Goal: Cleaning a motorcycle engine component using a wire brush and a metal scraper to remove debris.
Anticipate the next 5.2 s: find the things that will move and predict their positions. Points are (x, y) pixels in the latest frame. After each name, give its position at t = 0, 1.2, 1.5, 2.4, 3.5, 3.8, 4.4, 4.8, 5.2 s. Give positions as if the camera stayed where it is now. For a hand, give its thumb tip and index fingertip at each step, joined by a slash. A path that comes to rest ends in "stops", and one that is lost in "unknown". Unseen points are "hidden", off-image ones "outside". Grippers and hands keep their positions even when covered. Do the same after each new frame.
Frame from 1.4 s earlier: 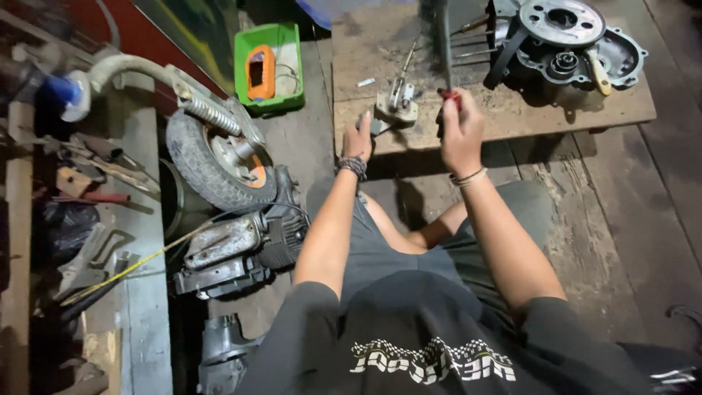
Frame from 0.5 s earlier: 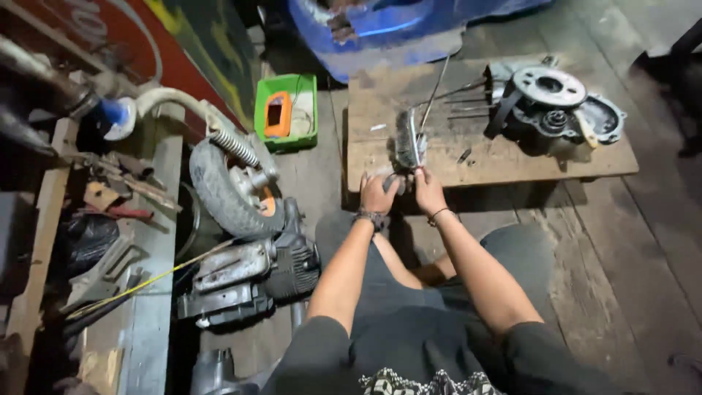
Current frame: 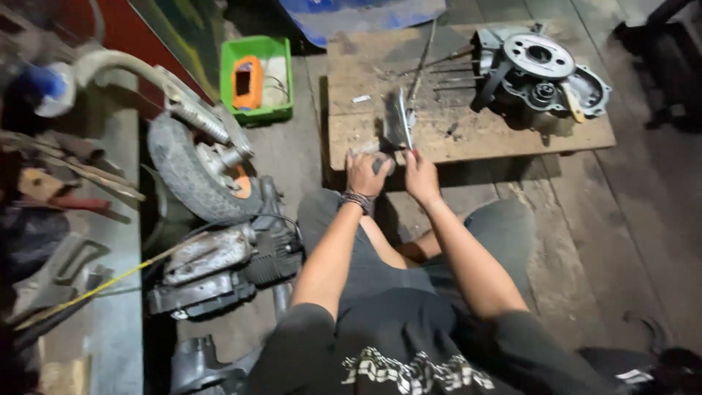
wire brush with red handle: (404, 125) (400, 142) (410, 110) (413, 125) (416, 123) (423, 105) (460, 85) (417, 96) (408, 129)
metal pedal assembly with cable: (388, 142) (384, 144) (392, 135) (394, 132) (402, 135) (399, 127) (403, 124) (396, 121) (390, 130)
left hand: (393, 161)/(385, 161) (389, 161)/(381, 167) (391, 160)/(382, 161) (401, 156)/(393, 154) (396, 147)/(393, 140) (392, 157)/(391, 150) (385, 145)/(385, 140) (387, 140)/(385, 136) (385, 139)/(383, 133)
right hand: (409, 154)/(408, 153) (408, 170)/(406, 172) (414, 144)/(410, 141) (415, 155)/(416, 154) (421, 149)/(420, 153) (420, 143)/(418, 145) (443, 128)/(440, 119) (417, 133)/(419, 128) (407, 160)/(411, 163)

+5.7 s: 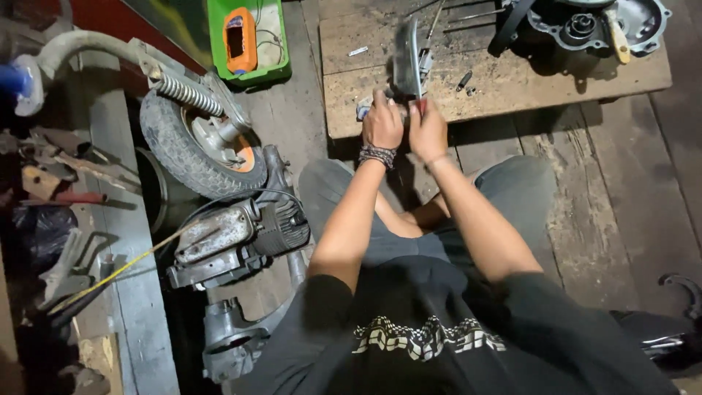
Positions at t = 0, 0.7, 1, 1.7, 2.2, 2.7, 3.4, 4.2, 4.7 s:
wire brush with red handle: (415, 68) (414, 88) (411, 106) (415, 99) (416, 111) (418, 117) (416, 106) (409, 72) (416, 79)
left hand: (392, 101)/(386, 94) (393, 114)/(390, 106) (392, 113)/(391, 103) stops
right hand: (412, 106)/(417, 108) (412, 122)/(417, 127) (412, 134)/(415, 140) (418, 131)/(424, 136) (420, 142)/(426, 147) (422, 148)/(428, 151) (420, 140)/(426, 145) (415, 111)/(422, 117) (418, 118)/(425, 124)

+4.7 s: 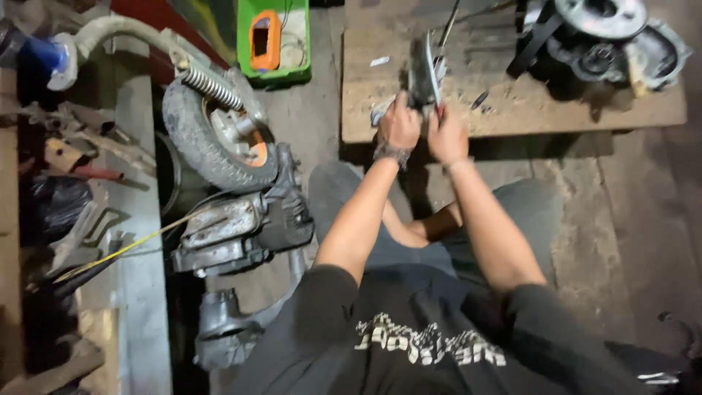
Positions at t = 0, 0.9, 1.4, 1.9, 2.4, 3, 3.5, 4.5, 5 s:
wire brush with red handle: (431, 77) (432, 112) (492, 132) (460, 94) (453, 111) (451, 108) (454, 107) (452, 110) (439, 87)
left hand: (408, 111)/(408, 100) (403, 107)/(402, 91) (392, 88)/(394, 79) (395, 83)/(393, 75) (403, 93)/(401, 82) (400, 100)/(401, 93) (406, 98)/(405, 95) (424, 122)/(407, 106) (419, 111)/(403, 89)
right hand: (430, 116)/(437, 122) (441, 147)/(448, 146) (497, 163)/(501, 165) (465, 131)/(467, 130) (455, 139)/(457, 143) (449, 139)/(451, 144) (451, 139)/(451, 142) (450, 140)/(455, 145) (453, 129)/(460, 131)

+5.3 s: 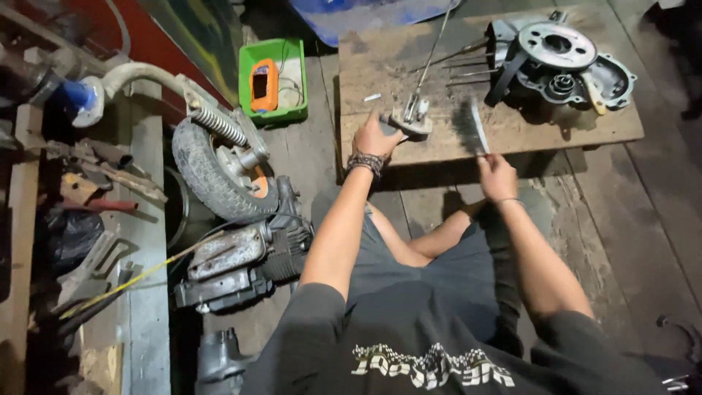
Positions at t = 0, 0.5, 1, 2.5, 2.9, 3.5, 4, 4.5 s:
wire brush with red handle: (478, 132) (444, 84) (438, 94) (455, 95) (463, 91) (466, 88) (460, 83) (457, 102)
metal pedal assembly with cable: (410, 120) (415, 118) (414, 122) (427, 117) (430, 120) (433, 115) (431, 117) (429, 124)
left hand: (400, 131)/(385, 121) (402, 145)/(388, 125) (398, 153)/(389, 131) (430, 139)/(432, 132) (426, 144)/(429, 139) (424, 141)/(430, 133) (430, 138)/(432, 134) (428, 150)/(430, 146)
right hand: (473, 159)/(478, 160) (457, 114)/(463, 119) (456, 122)/(463, 125) (475, 142)/(470, 109) (472, 142)/(470, 107) (482, 140)/(477, 106) (472, 140)/(468, 104) (468, 145)/(465, 119)

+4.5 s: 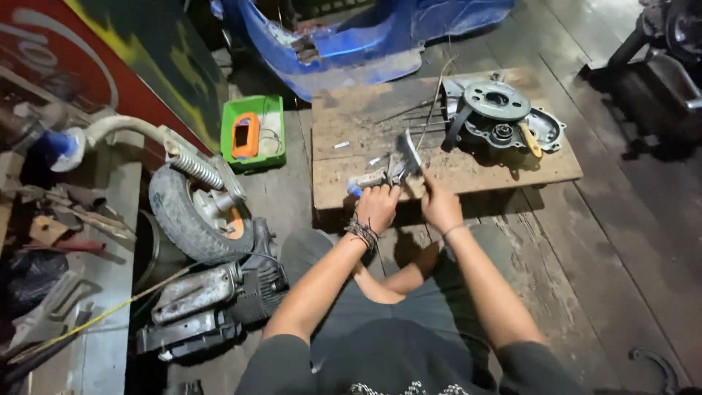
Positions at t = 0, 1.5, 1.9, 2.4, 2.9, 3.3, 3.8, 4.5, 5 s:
wire brush with red handle: (414, 154) (425, 132) (433, 132) (429, 142) (440, 139) (424, 146) (412, 159) (420, 142) (407, 114)
left hand: (391, 196)/(392, 193) (393, 193)/(393, 190) (395, 193)/(396, 190) (393, 196)/(393, 193) (375, 191)/(378, 185) (380, 192)/(383, 188) (386, 191)/(389, 182) (397, 203)/(400, 189) (399, 204)/(400, 191)
right hand: (426, 191)/(422, 169) (437, 182)/(431, 152) (443, 179)/(439, 152) (442, 182)/(438, 155) (448, 182)/(443, 153) (433, 189)/(432, 163) (415, 193)/(419, 168) (418, 187)/(421, 162) (403, 161)/(407, 133)

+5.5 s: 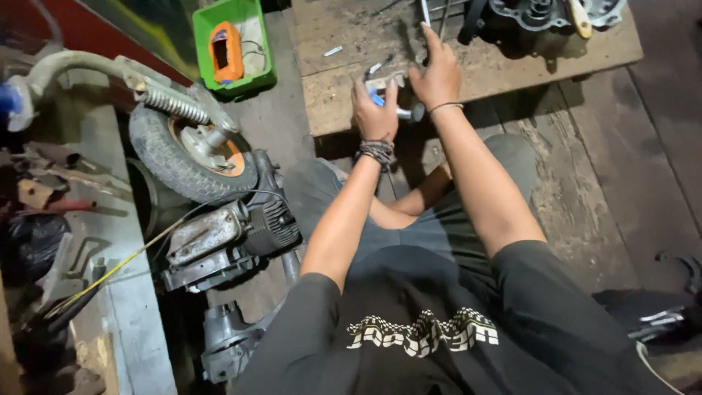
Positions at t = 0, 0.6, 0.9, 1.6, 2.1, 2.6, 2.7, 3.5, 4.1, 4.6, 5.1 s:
wire brush with red handle: (424, 13) (430, 62) (431, 51) (432, 90) (430, 82) (426, 96) (431, 52) (427, 81) (427, 102) (433, 73) (430, 71)
left hand: (394, 88)/(370, 72) (367, 79)/(358, 70) (371, 83)/(362, 79) (377, 89)/(367, 80) (372, 96)/(361, 78) (370, 96)/(363, 82) (376, 95)/(372, 80) (372, 101)/(361, 82) (376, 103)/(362, 85) (376, 96)/(365, 78) (378, 95)/(366, 81)
right hand: (416, 70)/(423, 26) (425, 114)/(430, 84) (428, 98)/(431, 72) (430, 129)/(437, 97) (425, 123)/(434, 86) (424, 136)/(432, 101) (431, 103)/(438, 70) (424, 130)/(432, 94) (429, 144)/(434, 108) (428, 119)/(436, 83) (432, 117)/(436, 85)

